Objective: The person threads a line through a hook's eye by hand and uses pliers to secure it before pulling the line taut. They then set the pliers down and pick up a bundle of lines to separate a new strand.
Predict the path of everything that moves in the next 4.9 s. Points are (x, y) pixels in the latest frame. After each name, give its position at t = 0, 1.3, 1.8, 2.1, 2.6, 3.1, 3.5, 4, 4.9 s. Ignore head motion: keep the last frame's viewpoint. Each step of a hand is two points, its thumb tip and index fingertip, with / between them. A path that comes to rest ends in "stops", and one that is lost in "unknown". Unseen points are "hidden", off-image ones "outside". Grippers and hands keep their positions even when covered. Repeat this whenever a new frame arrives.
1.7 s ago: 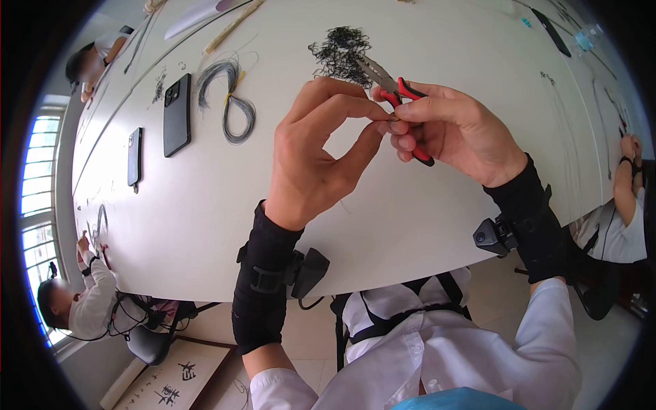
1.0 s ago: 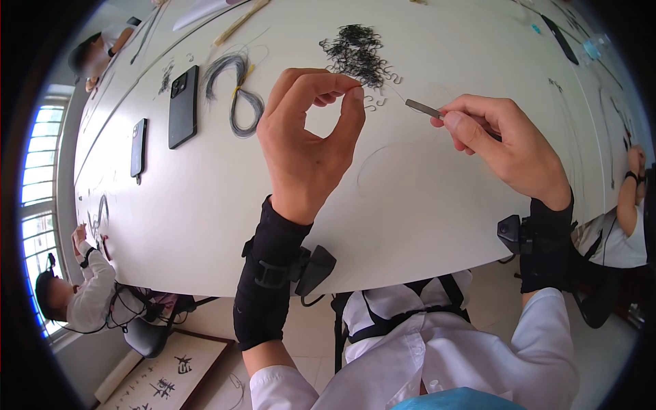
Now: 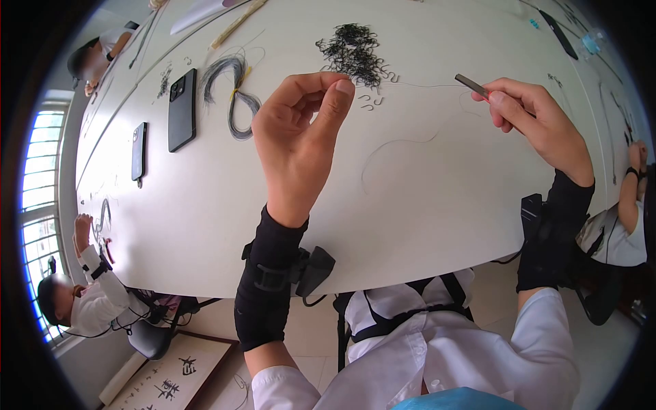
red and black pliers: (491, 97) (395, 110) (396, 111) (400, 107) (431, 86) (428, 90) stops
small black fish hook: (352, 81) (351, 81) (354, 82) (357, 83) (402, 111) stops
thin fishing line strand: (436, 86) (356, 147) (359, 144) (359, 143) (358, 195) (361, 143) stops
left hand: (348, 87)/(343, 85) (351, 93)/(340, 86) (350, 91)/(344, 89) (351, 86)/(348, 85) (390, 117)/(388, 106) (390, 123)/(387, 113) (389, 122)/(388, 111) (387, 122)/(384, 111) (382, 126)/(386, 113)
right hand: (491, 98)/(479, 104) (395, 124)/(391, 117) (393, 126)/(394, 120) (399, 119)/(397, 114) (417, 110)/(411, 81) (416, 114)/(403, 85) (417, 112)/(409, 87) (414, 113)/(409, 78) (411, 114)/(406, 86)

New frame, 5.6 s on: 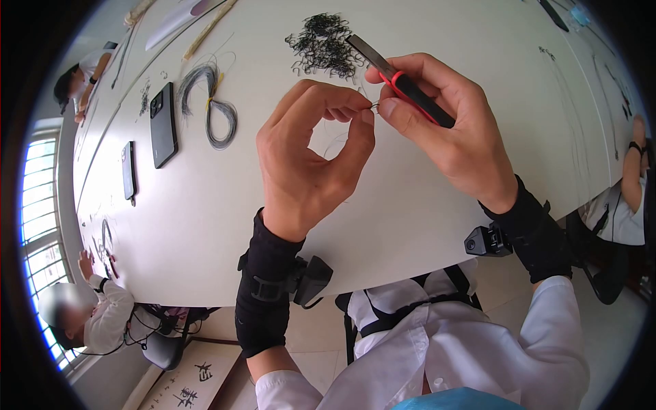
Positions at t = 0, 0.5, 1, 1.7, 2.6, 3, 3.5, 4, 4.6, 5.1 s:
red and black pliers: (396, 79) (372, 106) (368, 108) (366, 110) (405, 71) (405, 70) (403, 73) (402, 72) (383, 98) (384, 97)
small black fish hook: (374, 106) (321, 83) (320, 85) (319, 87) (377, 98) (377, 105) (375, 105) (375, 103) (340, 84) (342, 89)
thin fishing line strand: (333, 143) (329, 196) (329, 197) (329, 198) (367, 115) (337, 198) (339, 200) (339, 200) (355, 125) (357, 127)
left hand: (361, 116)/(358, 106) (318, 93)/(307, 94) unknown
right hand: (386, 107)/(376, 73) (369, 114)/(370, 116) (362, 116)/(369, 119) (361, 119)/(368, 119) (393, 97)/(376, 81) (391, 100)/(383, 70) (386, 100)/(381, 66) (384, 100)/(379, 67) (381, 102)/(381, 114) (380, 104)/(384, 112)

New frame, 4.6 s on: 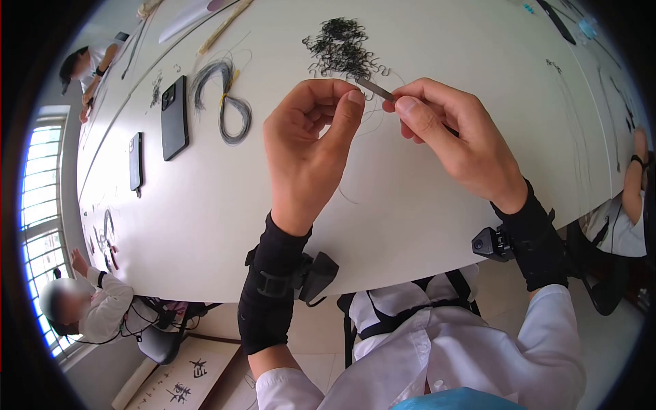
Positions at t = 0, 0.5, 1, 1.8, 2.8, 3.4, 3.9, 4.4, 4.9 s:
red and black pliers: (400, 104) (401, 103) (411, 86) (410, 95) (415, 84) (414, 85) (411, 87) (421, 131) (396, 104)
small black fish hook: (360, 88) (361, 93) (394, 107) (396, 119) (392, 111) (391, 112) (390, 112) (323, 82) (339, 84)
thin fishing line strand: (372, 128) (374, 130) (351, 198) (355, 199) (360, 142) (360, 141) (378, 95) (371, 128) (374, 125)
left hand: (358, 95)/(355, 95) (358, 98)/(359, 101) (380, 108)/(388, 112) (377, 124)/(380, 111) (380, 124)/(379, 110) (379, 125)/(378, 112) (380, 118)/(374, 113) (321, 88)/(318, 95) (334, 92)/(328, 97)
right hand: (398, 108)/(396, 119) (398, 110)/(400, 117) (405, 106)/(389, 98) (417, 110)/(391, 108) (408, 111)/(395, 89) (408, 113)/(393, 92) (406, 107)/(395, 92) (425, 130)/(419, 137) (396, 114)/(394, 108)

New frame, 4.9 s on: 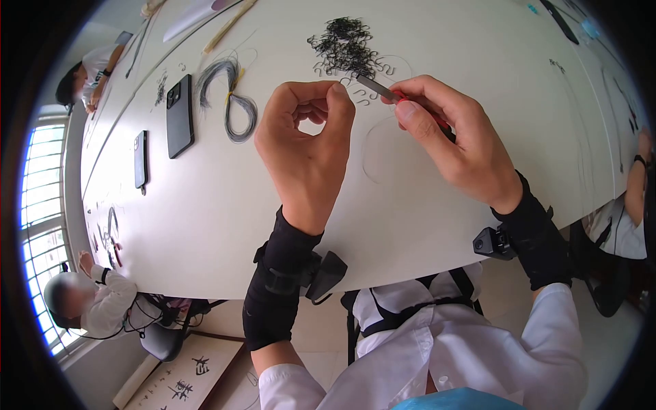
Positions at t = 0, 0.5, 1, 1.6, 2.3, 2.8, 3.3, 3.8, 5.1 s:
red and black pliers: (400, 101) (393, 104) (392, 102) (390, 104) (392, 106) (421, 73) (422, 78) (417, 83) (429, 75)
small black fish hook: (343, 82) (351, 84) (351, 83) (350, 83) (350, 86) (394, 101) (399, 106) (399, 108) (400, 97)
thin fishing line strand: (378, 123) (375, 125) (372, 127) (370, 127) (371, 125) (371, 177) (373, 177) (366, 140) (393, 110)
left hand: (338, 90)/(333, 95) (347, 90)/(342, 95) (350, 88)/(348, 93) (347, 90)/(347, 95) (348, 95)/(347, 99) (385, 108)/(380, 103) (386, 110)/(387, 107) (388, 118)/(384, 110) (385, 113)/(378, 106)
right hand: (399, 112)/(398, 106) (394, 115)/(396, 110) (392, 115)/(397, 108) (389, 115)/(393, 111) (388, 117)/(397, 113) (408, 95)/(405, 70) (412, 99)/(406, 73) (411, 104)/(402, 82) (416, 97)/(411, 72)

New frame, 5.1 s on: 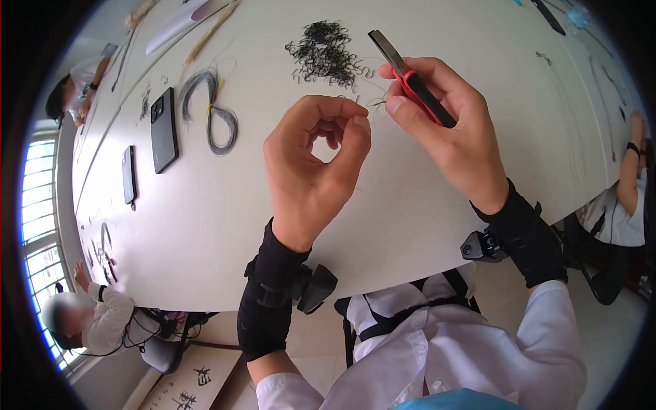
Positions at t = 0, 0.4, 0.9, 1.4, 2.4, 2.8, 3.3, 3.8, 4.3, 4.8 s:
red and black pliers: (408, 78) (385, 107) (402, 79) (399, 83) (400, 83) (422, 62) (377, 116) (380, 115) (420, 111) (440, 65)
small black fish hook: (379, 102) (378, 125) (377, 109) (382, 118) (375, 110) (349, 99) (336, 92) (336, 95) (319, 87) (345, 96)
thin fishing line strand: (372, 117) (347, 176) (358, 189) (395, 142) (381, 101) (376, 104) (345, 138) (368, 88) (365, 115) (374, 111)
left hand: (363, 120)/(356, 113) (358, 110)/(373, 112) (368, 116)/(370, 113) (376, 130)/(369, 115) (361, 119)/(357, 110) (336, 105)/(331, 103) (328, 101)/(320, 98) (331, 103)/(324, 100) (312, 94)/(306, 93) (333, 102)/(329, 98)
right hand: (395, 102)/(389, 75) (386, 128)/(376, 84) (389, 107)/(388, 68) (391, 106)/(381, 85) (390, 104)/(382, 90) (427, 59)/(405, 71) (376, 112)/(370, 135) (377, 110)/(380, 136) (428, 125)/(414, 119) (436, 66)/(434, 41)

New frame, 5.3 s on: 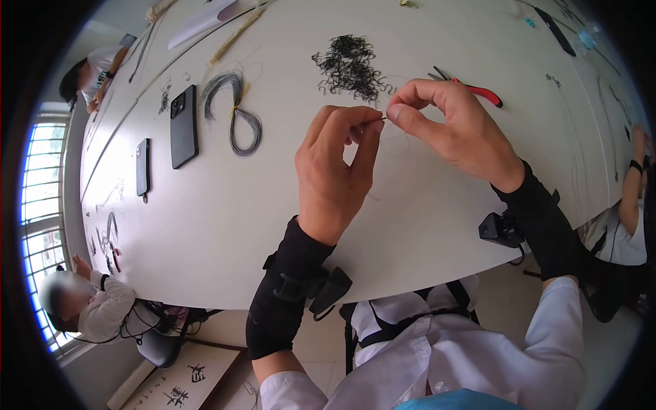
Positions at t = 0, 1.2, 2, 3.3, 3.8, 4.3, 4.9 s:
small black fish hook: (384, 118) (345, 109) (579, 212) (510, 199) (527, 207) (552, 126) (557, 83)
thin fishing line strand: (403, 136) (411, 105) (506, 173) (517, 253) (521, 246) (560, 176) (574, 136)
left hand: (375, 123)/(373, 117) (339, 116)/(334, 115) (343, 132)/(342, 132) (503, 204)/(506, 192) (492, 207)/(499, 191) (381, 175)/(386, 170) (375, 176)/(382, 169)
right hand: (393, 114)/(396, 115) (479, 97)/(463, 101) (587, 214)/(577, 216) (520, 212)/(516, 205) (536, 216)/(535, 214) unknown

